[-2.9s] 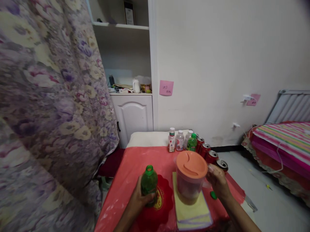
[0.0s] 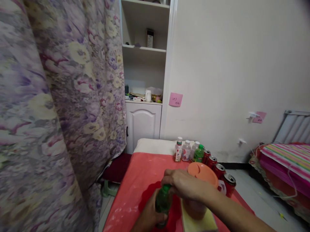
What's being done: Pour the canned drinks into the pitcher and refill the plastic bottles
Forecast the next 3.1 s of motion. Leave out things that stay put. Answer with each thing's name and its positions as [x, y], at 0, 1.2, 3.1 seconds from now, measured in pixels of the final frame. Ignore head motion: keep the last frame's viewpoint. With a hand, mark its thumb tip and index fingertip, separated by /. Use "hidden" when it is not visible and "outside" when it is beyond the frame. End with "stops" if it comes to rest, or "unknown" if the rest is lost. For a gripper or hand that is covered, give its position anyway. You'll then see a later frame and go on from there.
left hand: [167, 218]/[166, 195] [165, 219]/[166, 196] [168, 211]/[164, 192]
right hand: [170, 190]/[164, 190] [166, 192]/[165, 188] [164, 191]/[163, 183]

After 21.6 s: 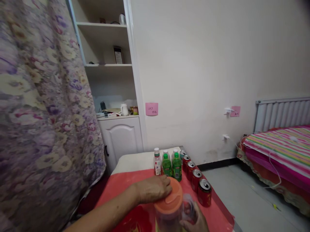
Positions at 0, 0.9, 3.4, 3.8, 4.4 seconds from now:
right hand: [183, 222]/[188, 212] [182, 221]/[187, 206] [181, 222]/[185, 204] stops

